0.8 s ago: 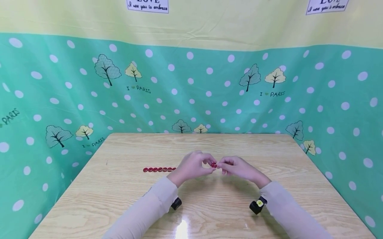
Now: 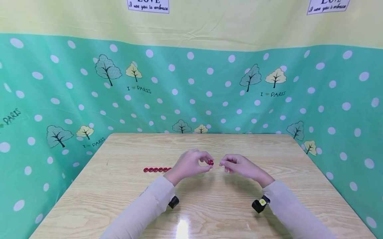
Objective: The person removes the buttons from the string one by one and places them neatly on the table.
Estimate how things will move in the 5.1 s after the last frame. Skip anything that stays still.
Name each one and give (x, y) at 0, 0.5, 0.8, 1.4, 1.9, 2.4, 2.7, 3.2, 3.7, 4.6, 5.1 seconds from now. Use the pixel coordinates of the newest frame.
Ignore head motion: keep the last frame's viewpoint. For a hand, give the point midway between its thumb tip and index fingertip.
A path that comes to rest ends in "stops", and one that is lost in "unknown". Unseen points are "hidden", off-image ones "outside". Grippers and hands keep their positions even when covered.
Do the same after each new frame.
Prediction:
red button: (211, 163) (206, 161) (203, 161) (197, 160) (190, 160) (183, 158) (181, 158) (177, 158) (174, 158) (171, 159) (168, 159)
thin green string: (217, 164) (216, 163) (214, 163) (206, 162) (202, 161) (202, 160) (204, 160) (205, 160) (207, 159) (210, 158) (228, 171)
left hand: (210, 166) (206, 165) (203, 165) (198, 163) (190, 162) (183, 161) (180, 161) (176, 160) (173, 161) (170, 162) (167, 162)
right hand: (220, 166) (224, 164) (227, 163) (230, 163) (234, 162) (237, 162) (237, 162) (239, 161) (241, 159) (248, 156) (248, 156)

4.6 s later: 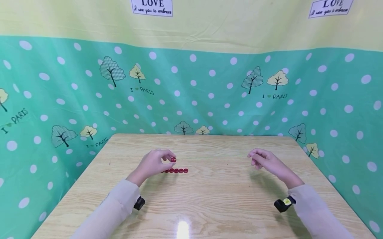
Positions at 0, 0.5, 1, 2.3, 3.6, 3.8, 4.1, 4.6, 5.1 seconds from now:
red button: (173, 159) (170, 159) (161, 159) (143, 167) stops
thin green string: (212, 159) (229, 172) (230, 173) (231, 173) (233, 173) (235, 173) (241, 172) (247, 173) (250, 173)
left hand: (172, 163) (169, 162) (160, 162) (141, 169) stops
right hand: (249, 157) (250, 157) (250, 158) (251, 158) (262, 161) (265, 161) (272, 162) (282, 173) (289, 176)

